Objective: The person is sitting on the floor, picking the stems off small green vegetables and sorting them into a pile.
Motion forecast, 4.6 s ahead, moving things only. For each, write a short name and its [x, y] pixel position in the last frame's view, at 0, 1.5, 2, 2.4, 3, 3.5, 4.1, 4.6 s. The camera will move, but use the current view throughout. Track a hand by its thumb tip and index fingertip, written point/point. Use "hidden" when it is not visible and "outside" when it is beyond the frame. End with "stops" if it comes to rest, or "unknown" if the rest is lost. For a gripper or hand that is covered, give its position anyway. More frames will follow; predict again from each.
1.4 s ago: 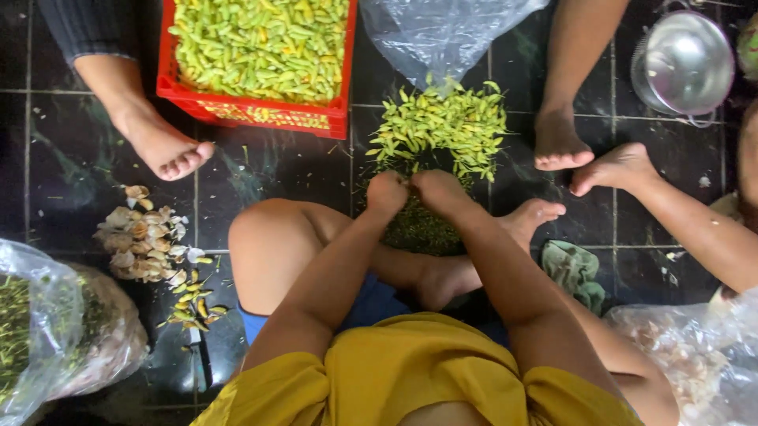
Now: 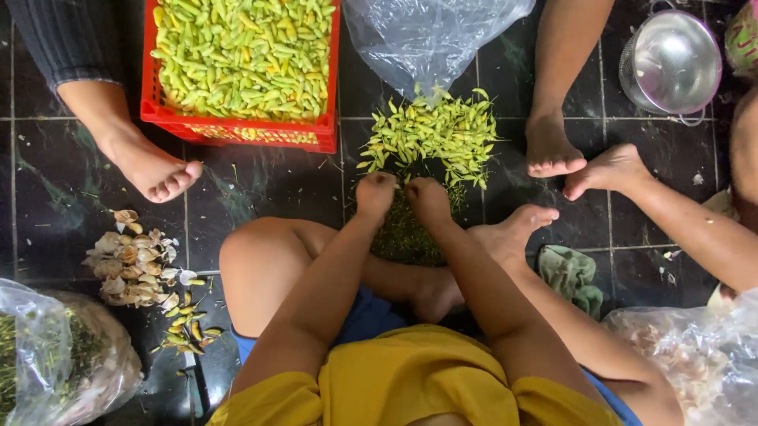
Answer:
handful of small green chilies: hidden hidden hidden [378, 169] [388, 171] [396, 173] [392, 176] [389, 178]
left hand: [391, 177]/[392, 180] [401, 175]/[400, 184] [322, 99]/[266, 65] [384, 175]/[378, 166] [408, 176]/[403, 174] [402, 171]/[401, 167] [407, 184]/[402, 186] [395, 163]/[394, 164]
right hand: [408, 191]/[409, 190] [409, 191]/[412, 192] [405, 173]/[398, 165] [401, 177]/[403, 172] [408, 182]/[409, 179] [415, 201]/[415, 199] [413, 191]/[412, 196] [399, 192]/[400, 194]

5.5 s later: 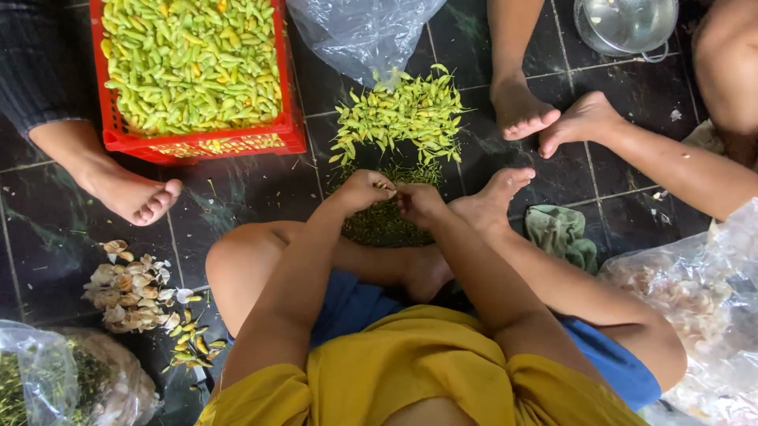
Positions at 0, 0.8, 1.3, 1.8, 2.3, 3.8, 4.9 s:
left hand: [391, 194]/[392, 189] [385, 182]/[380, 184] [380, 169]/[385, 171] [396, 179]/[391, 182] [377, 170]/[380, 174] [391, 175]/[390, 179] [388, 185]/[394, 184]
right hand: [404, 185]/[400, 189] [395, 186]/[392, 189] [427, 166]/[435, 164] [398, 189]/[398, 187] [412, 162]/[408, 154] [405, 185]/[401, 183] [427, 158]/[426, 152]

